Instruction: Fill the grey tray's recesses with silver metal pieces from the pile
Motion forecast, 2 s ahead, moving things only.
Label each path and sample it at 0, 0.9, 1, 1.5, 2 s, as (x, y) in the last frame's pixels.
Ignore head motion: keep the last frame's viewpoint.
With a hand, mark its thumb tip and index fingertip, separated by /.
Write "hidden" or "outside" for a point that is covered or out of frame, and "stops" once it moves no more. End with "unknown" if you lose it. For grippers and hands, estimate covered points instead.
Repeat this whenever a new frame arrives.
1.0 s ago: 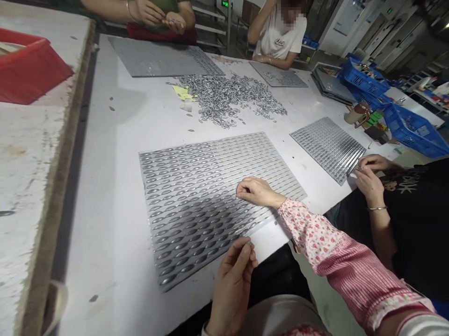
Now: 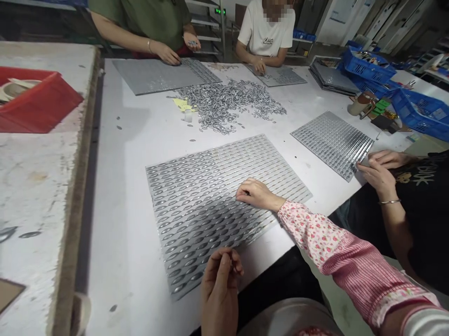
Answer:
large grey tray with oval recesses: (220, 201) (223, 195) (224, 194) (224, 194) (225, 190)
left hand: (228, 255)/(231, 253) (269, 238)/(252, 206) (269, 239)/(252, 207) (264, 230)/(245, 201) (229, 237)/(204, 214)
right hand: (236, 200)/(239, 199) (263, 234)/(259, 208) (264, 235)/(261, 208) (264, 237)/(261, 208) (287, 189)/(286, 178)

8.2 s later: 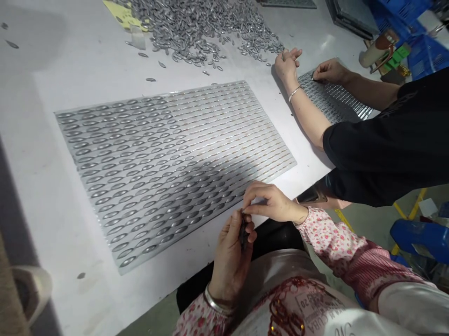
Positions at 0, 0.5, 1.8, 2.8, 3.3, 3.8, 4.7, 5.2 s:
left hand: (239, 211)/(245, 212) (240, 213)/(243, 214) (241, 215)/(243, 211) (242, 215)/(242, 211) (239, 209)/(241, 211) (237, 210)/(239, 203) (241, 212)/(244, 210) (241, 212)/(242, 209)
right hand: (243, 206)/(245, 207) (235, 187)/(239, 187) (241, 193)/(241, 192) (233, 189)/(236, 187) (241, 207)/(242, 204) (239, 182)/(242, 182) (230, 182)/(236, 183) (232, 180)/(237, 181)

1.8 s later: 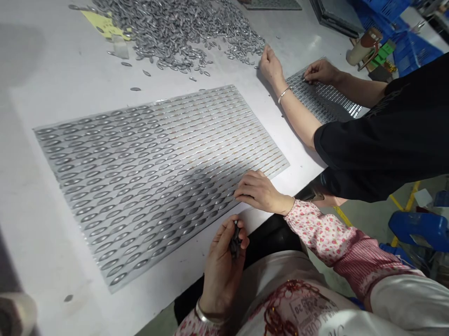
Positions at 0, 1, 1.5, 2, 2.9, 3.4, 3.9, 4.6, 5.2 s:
left hand: (234, 222)/(237, 218) (236, 222)/(237, 218) (232, 217)/(235, 218) (230, 217)/(233, 210) (234, 220)/(238, 216) (235, 220)/(236, 215) (235, 219)/(236, 216) (234, 220)/(235, 218) (233, 222)/(235, 222)
right hand: (234, 199)/(235, 198) (227, 195)/(230, 194) (234, 214)/(236, 211) (232, 188)/(235, 188) (223, 188)/(230, 189) (225, 187)/(231, 186) (225, 194)/(229, 192) (230, 201)/(232, 199) (221, 209)/(220, 207)

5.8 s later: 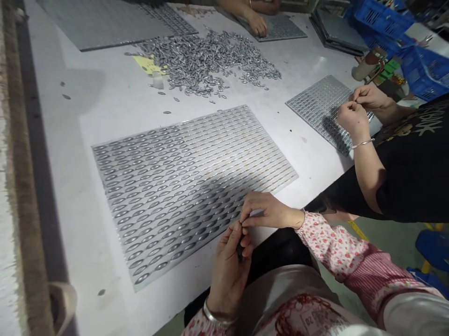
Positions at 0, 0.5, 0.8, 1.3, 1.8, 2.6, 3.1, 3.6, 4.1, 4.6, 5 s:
handful of silver metal pieces: (240, 248) (236, 247) (241, 249) (242, 259) (247, 269) (243, 250) (244, 251) (245, 246) stops
left hand: (241, 224)/(243, 226) (238, 226)/(239, 225) (242, 227)/(244, 226) (248, 236)/(254, 243) (261, 261)/(265, 271) (246, 232)/(250, 230) (247, 230)/(250, 230) (248, 226)/(248, 228) (249, 224)/(253, 223) stops
right hand: (242, 227)/(243, 224) (237, 190)/(236, 194) (231, 197)/(235, 197) (232, 219)/(235, 215) (233, 237)/(235, 236) (254, 188)/(256, 188) (251, 204)/(253, 205) (252, 220)/(250, 215) (252, 196)/(251, 199) (247, 196)/(251, 198) (247, 199)/(251, 199)

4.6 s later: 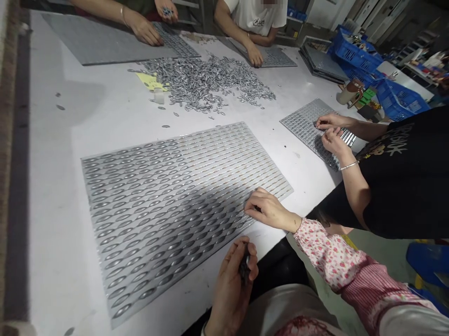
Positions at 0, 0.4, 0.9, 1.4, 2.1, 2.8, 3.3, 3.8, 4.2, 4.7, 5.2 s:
left hand: (248, 242)/(249, 240) (247, 242)/(249, 240) (251, 240)/(251, 243) (244, 238)/(249, 235) (249, 238)/(248, 240) (241, 237)/(245, 237) (245, 240)/(247, 239) (248, 242)/(248, 241) (250, 242)/(250, 239) (238, 235)/(242, 238) (238, 240)/(242, 235)
right hand: (244, 211)/(248, 213) (244, 214)/(248, 214) (252, 240)/(252, 233) (249, 214)/(250, 214) (242, 211)/(245, 212) (247, 196)/(249, 201) (240, 202)/(241, 201) (240, 202)/(241, 203) (237, 204)/(242, 203) (242, 238)/(242, 235) (228, 205)/(231, 206)

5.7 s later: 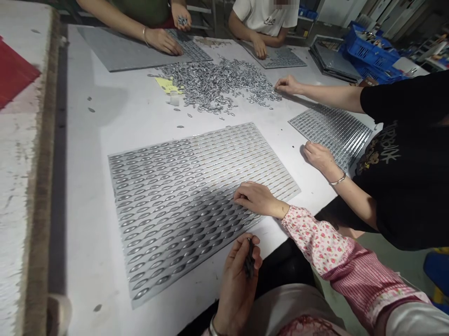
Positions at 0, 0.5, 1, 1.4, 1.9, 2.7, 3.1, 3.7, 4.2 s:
left hand: (250, 239)/(251, 238) (250, 240)/(249, 237) (247, 237)/(245, 238) (245, 232)/(249, 228) (248, 238)/(249, 230) (244, 232)/(245, 234) (242, 235)/(242, 242) (244, 233)/(241, 234) (245, 236)/(246, 225)
right hand: (235, 201)/(236, 202) (235, 200)/(236, 202) (239, 211)/(238, 210) (249, 207)/(249, 206) (242, 197)/(245, 198) (242, 228)/(243, 229) (236, 198)/(235, 198) (238, 210)/(237, 207) (247, 189)/(245, 191)

